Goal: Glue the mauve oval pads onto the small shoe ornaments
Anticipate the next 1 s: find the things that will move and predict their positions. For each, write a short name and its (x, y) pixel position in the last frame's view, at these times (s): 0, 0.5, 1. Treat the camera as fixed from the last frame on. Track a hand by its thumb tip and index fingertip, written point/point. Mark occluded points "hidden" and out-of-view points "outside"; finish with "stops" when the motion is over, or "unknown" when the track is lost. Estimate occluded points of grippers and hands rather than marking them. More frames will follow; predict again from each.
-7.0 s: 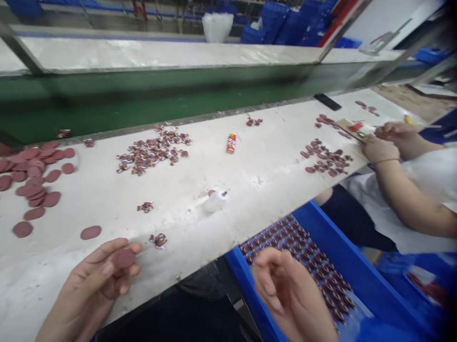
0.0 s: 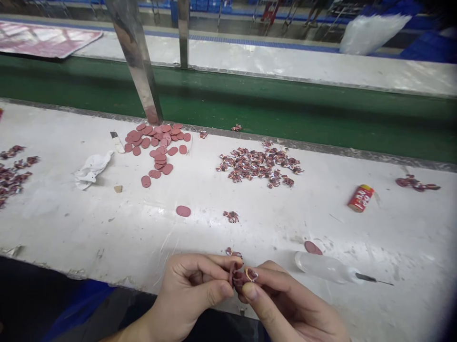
mauve oval pad: (232, 276) (229, 273) (208, 252)
left hand: (235, 285)/(229, 282) (232, 280)/(229, 281) (204, 253)/(201, 258)

